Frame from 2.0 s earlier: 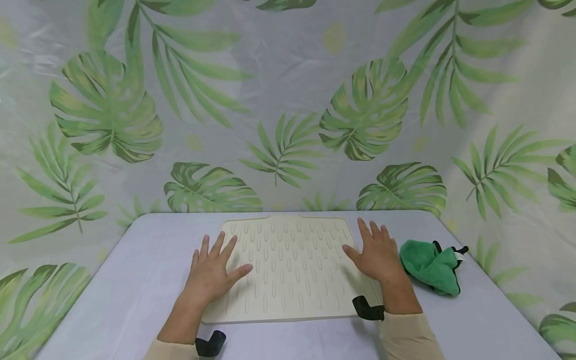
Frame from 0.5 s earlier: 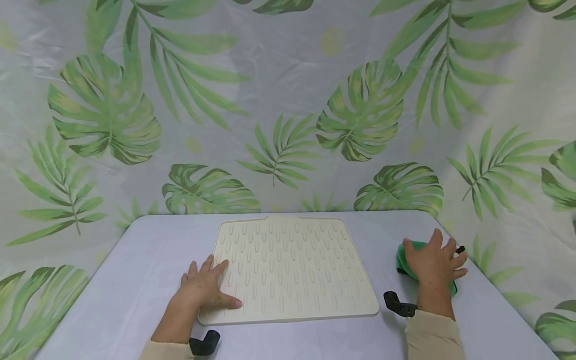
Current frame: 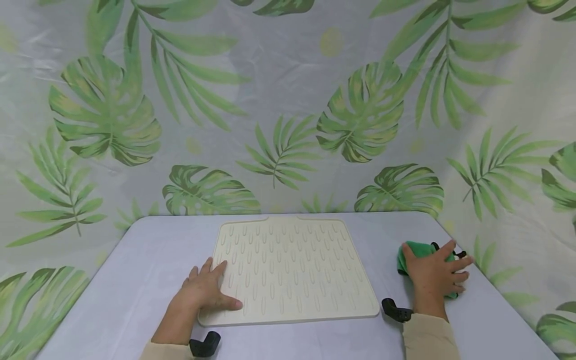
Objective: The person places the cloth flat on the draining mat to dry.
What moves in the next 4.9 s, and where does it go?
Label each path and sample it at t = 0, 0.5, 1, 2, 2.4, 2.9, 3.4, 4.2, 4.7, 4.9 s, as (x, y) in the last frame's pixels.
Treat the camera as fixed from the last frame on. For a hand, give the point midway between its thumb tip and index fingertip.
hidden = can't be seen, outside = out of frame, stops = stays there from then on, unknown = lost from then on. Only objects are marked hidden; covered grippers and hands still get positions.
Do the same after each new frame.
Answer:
green cloth with black trim: (425, 260) (417, 258) (412, 255) (417, 249) (422, 245) (418, 239) (417, 233) (402, 227) (390, 225) (387, 225)
right hand: (431, 240) (422, 247) (417, 250) (422, 248) (431, 241) (430, 231) (428, 224) (412, 219) (400, 217) (396, 217)

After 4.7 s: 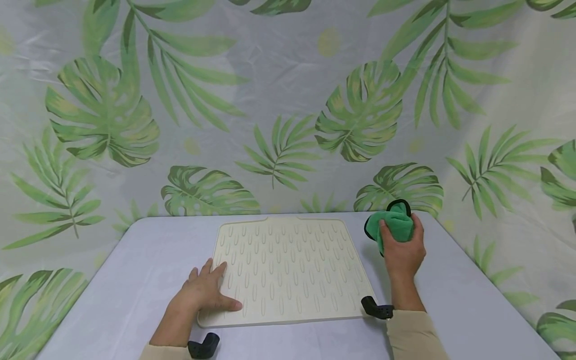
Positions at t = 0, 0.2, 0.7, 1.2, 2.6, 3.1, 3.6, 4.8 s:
green cloth with black trim: (390, 225) (386, 225) (383, 224) (374, 224) (355, 225) (349, 226) (343, 228) (331, 231)
right hand: (399, 216) (396, 216) (392, 216) (383, 216) (362, 217) (355, 218) (350, 220) (336, 223)

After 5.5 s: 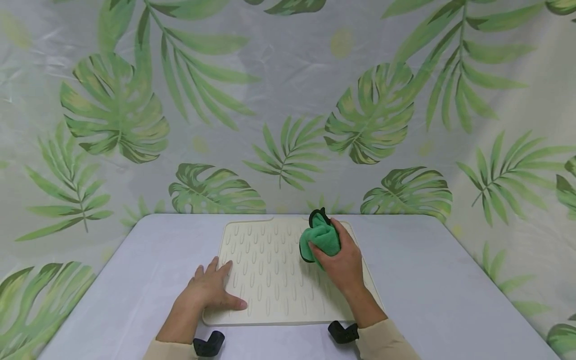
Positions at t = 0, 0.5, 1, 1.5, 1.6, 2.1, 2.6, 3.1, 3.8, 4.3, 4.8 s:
green cloth with black trim: (320, 238) (316, 240) (314, 241) (308, 245) (307, 246) (302, 252) (299, 256) (295, 267) (296, 271) (301, 273) (303, 273)
right hand: (325, 231) (321, 232) (318, 234) (313, 237) (311, 238) (306, 243) (301, 248) (297, 261) (299, 261) (309, 248) (325, 250)

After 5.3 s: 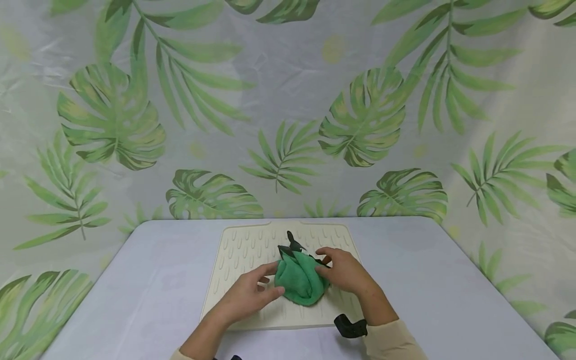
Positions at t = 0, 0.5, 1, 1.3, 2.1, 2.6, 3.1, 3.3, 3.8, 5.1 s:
left hand: (285, 272) (289, 279) (284, 285) (275, 281) (274, 282) (275, 269) (270, 265) (266, 262) (257, 260) (266, 274)
right hand: (320, 259) (315, 266) (317, 263) (326, 257) (325, 255) (315, 264) (323, 258) (329, 259) (334, 254) (333, 262)

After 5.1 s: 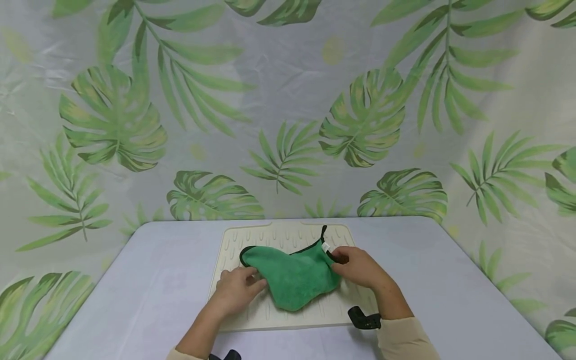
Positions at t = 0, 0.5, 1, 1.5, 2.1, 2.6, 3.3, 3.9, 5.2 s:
left hand: (268, 274) (280, 267) (279, 290) (274, 295) (260, 292) (256, 293) (267, 286) (266, 289) (259, 285)
right hand: (334, 262) (321, 255) (320, 260) (322, 260) (335, 253) (338, 252) (331, 254) (327, 260) (344, 251)

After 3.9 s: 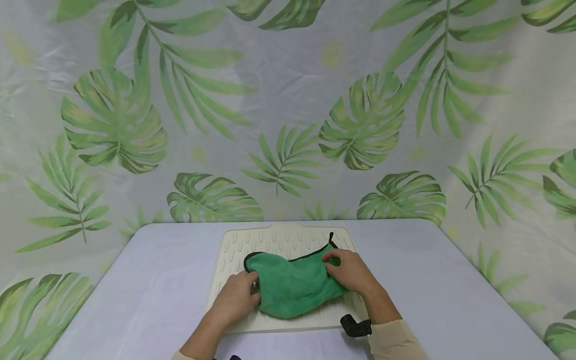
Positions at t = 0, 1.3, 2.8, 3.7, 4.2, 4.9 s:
green cloth with black trim: (294, 283) (298, 276) (293, 273) (293, 276) (294, 279) (287, 260)
left hand: (265, 291) (259, 287) (242, 274) (250, 266) (260, 269) (250, 250)
right hand: (327, 262) (344, 253) (340, 251) (339, 256) (337, 258) (336, 241)

